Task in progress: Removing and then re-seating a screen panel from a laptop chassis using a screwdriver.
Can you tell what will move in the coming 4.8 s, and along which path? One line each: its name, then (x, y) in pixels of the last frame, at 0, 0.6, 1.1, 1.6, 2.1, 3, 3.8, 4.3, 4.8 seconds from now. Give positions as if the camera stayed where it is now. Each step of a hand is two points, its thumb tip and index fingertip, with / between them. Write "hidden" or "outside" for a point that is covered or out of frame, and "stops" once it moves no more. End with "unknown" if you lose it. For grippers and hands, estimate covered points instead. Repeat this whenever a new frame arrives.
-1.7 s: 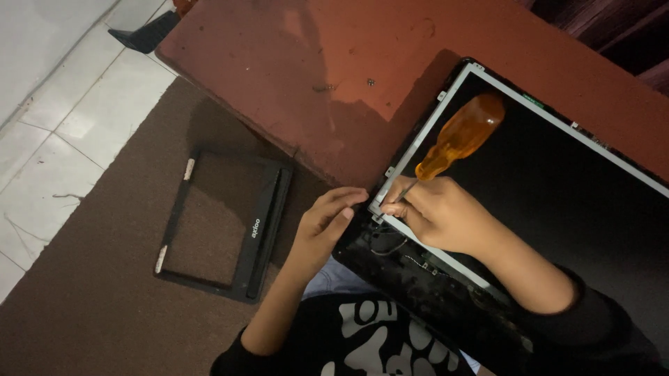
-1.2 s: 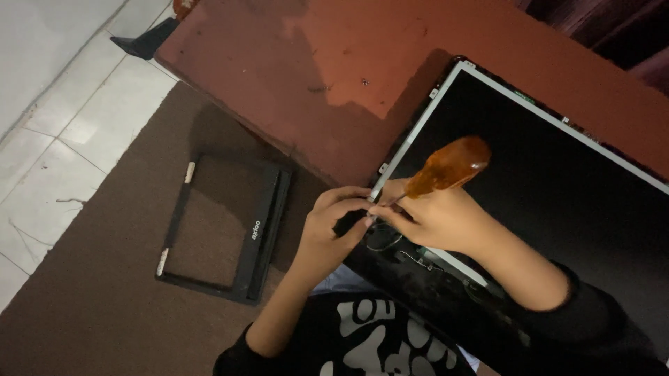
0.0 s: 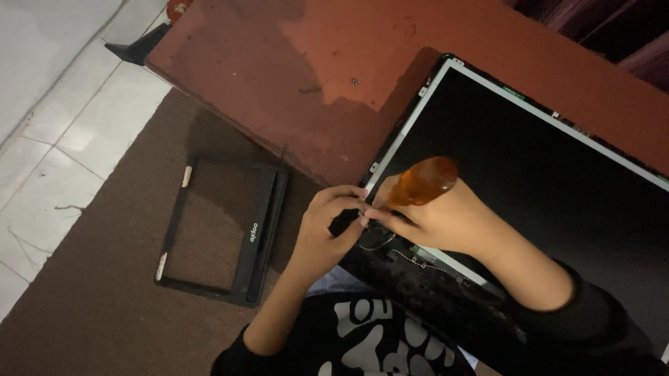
orange-handled screwdriver: (410, 189) (410, 178) (408, 167) (403, 164) (406, 172) (399, 176) (397, 177) (407, 181) (405, 185)

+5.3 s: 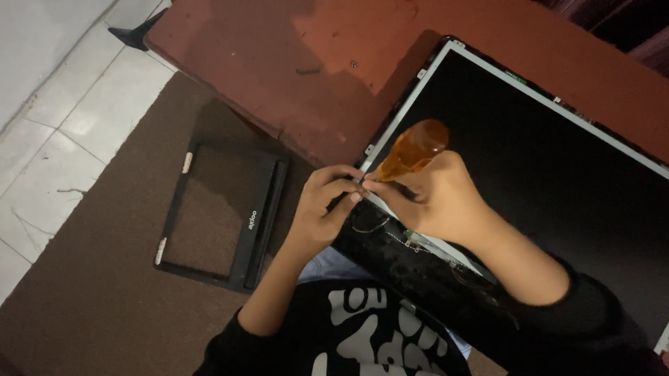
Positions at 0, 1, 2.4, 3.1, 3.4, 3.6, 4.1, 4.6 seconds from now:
orange-handled screwdriver: (400, 160) (437, 176) outside outside outside outside (541, 50) (544, 60)
tiny dark screw: hidden hidden (364, 58) (364, 58) (364, 58) (385, 87) (386, 175) (381, 189)
left hand: (361, 189)/(361, 191) (366, 201)/(372, 202) (347, 192)/(356, 168) (348, 188)/(357, 167) (347, 196)/(358, 170) (356, 198)/(358, 166) (382, 184)/(380, 164) (381, 187)/(385, 179)
right hand: (371, 183)/(378, 191) (445, 182)/(489, 126) outside outside outside outside (580, 10)/outside (600, 18)/outside

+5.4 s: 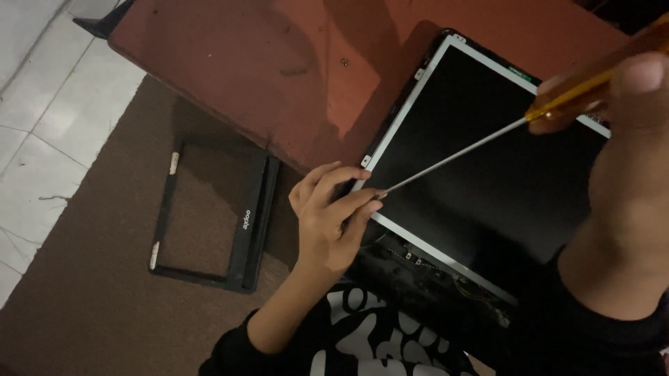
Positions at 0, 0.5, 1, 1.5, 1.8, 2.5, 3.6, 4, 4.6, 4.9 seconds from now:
orange-handled screwdriver: (554, 103) (534, 94) (477, 91) (470, 95) (460, 98) (454, 98) (435, 108) (432, 111) (416, 112) (406, 105)
tiny dark screw: (379, 195) (374, 174) (361, 161) (364, 160) (361, 160) (360, 158) (362, 160) (363, 162) hidden hidden
left hand: (382, 203)/(386, 193) (368, 184)/(380, 165) (339, 190)/(358, 164) (345, 187)/(361, 161) (342, 187)/(357, 160) (344, 187)/(359, 161) (345, 188)/(361, 162) (347, 187)/(361, 161) (351, 190)/(364, 161) (353, 192)/(364, 158)
right hand: (651, 78)/(579, 55) (601, 67)/(563, 54) (497, 65)/outside (488, 65)/outside (471, 74)/outside (464, 71)/outside (404, 138)/(410, 93) (391, 149)/(381, 148) (413, 152)/(387, 149) (384, 148)/(388, 135)

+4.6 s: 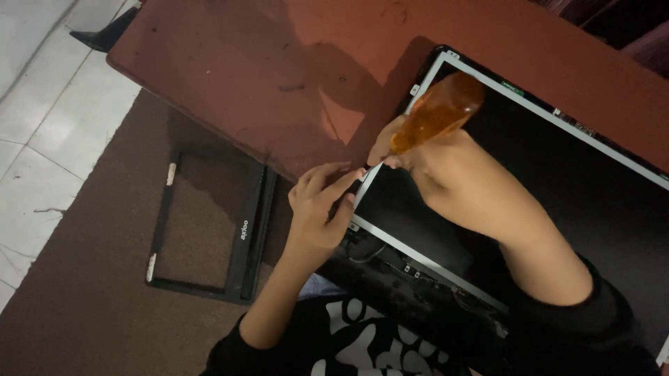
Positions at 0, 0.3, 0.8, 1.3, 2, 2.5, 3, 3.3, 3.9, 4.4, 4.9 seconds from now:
orange-handled screwdriver: (418, 127) (408, 120) (398, 311) (396, 281) (452, 90) (446, 138) (449, 141) (453, 153) (420, 125) (414, 122) (408, 93)
left hand: (351, 202)/(364, 173) (354, 204)/(365, 170) (371, 197)/(366, 180) (365, 183)/(359, 182) (356, 186)/(355, 173) (352, 185)/(356, 175) (352, 185)/(358, 177) (354, 185)/(358, 177) (354, 185)/(358, 179) (356, 185)/(358, 172) (364, 165)/(360, 169)
right hand: (415, 166)/(388, 164) (385, 162)/(390, 150) (368, 174)/(354, 175) (380, 202)/(355, 194) (369, 174)/(372, 173) (370, 165)/(368, 166) (376, 165)/(368, 166) (375, 167)/(366, 170) (371, 169)/(380, 179) (358, 176)/(378, 177) (354, 167)/(376, 173)

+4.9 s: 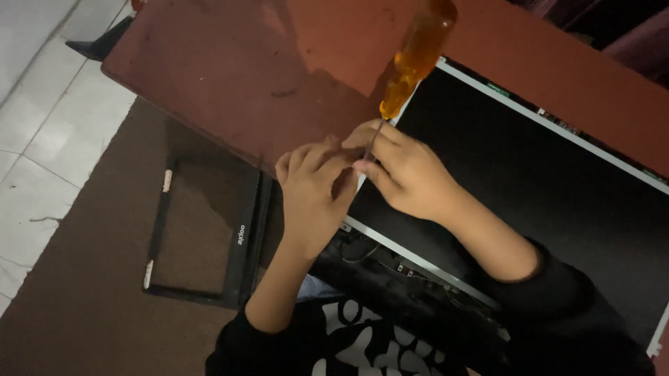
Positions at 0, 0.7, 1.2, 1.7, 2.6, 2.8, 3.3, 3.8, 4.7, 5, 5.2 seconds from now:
orange-handled screwdriver: (399, 92) (385, 139) (385, 138) (396, 124) (418, 133) (405, 135) (402, 157) (399, 153) (425, 145) (417, 155) (420, 162)
left hand: (359, 164)/(354, 167) (361, 164)/(362, 176) (354, 165)/(363, 166) (364, 172)/(359, 160) (369, 170)/(364, 172) (369, 173)/(360, 174) (370, 172)/(366, 174) (357, 173)/(357, 179) (360, 176)/(364, 184) (368, 177)/(368, 187) (371, 184)/(370, 176)
right hand: (349, 165)/(370, 171) (358, 166)/(371, 181) (345, 168)/(355, 178) (362, 166)/(371, 166) (356, 168)/(369, 172) (362, 163)/(378, 181) (366, 164)/(371, 171) (358, 164)/(380, 187) (401, 169)/(398, 163) (379, 164)/(390, 159) (374, 164)/(391, 161)

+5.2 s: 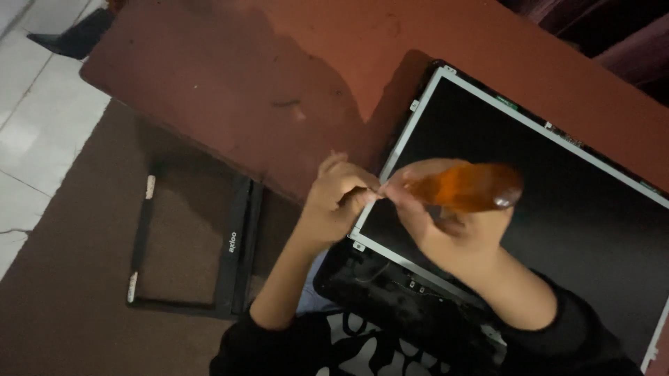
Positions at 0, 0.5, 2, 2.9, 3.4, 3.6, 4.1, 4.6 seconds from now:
orange-handled screwdriver: (441, 189) (467, 63) (500, 41) (503, 48) (497, 48) (500, 50) (499, 50) (510, 29)
laptop with exposed screen panel: (516, 232) (540, 231) (536, 205) stops
tiny dark screw: hidden hidden hidden (351, 93) (366, 93) (367, 94) (367, 99) (376, 96)
left hand: (382, 200)/(380, 191) (384, 231)/(369, 179) (349, 122)/(341, 110) (352, 96)/(348, 94) (368, 95)/(364, 85) (369, 92)/(364, 90) (375, 94)/(361, 97) (384, 98)/(373, 98)
right hand: (392, 187)/(410, 187) (409, 68)/(421, 64) (439, 50)/(433, 58) (442, 55)/(437, 62) (447, 60)/(439, 67) (451, 61)/(443, 67) (431, 60)/(424, 70) (436, 50)/(428, 61)

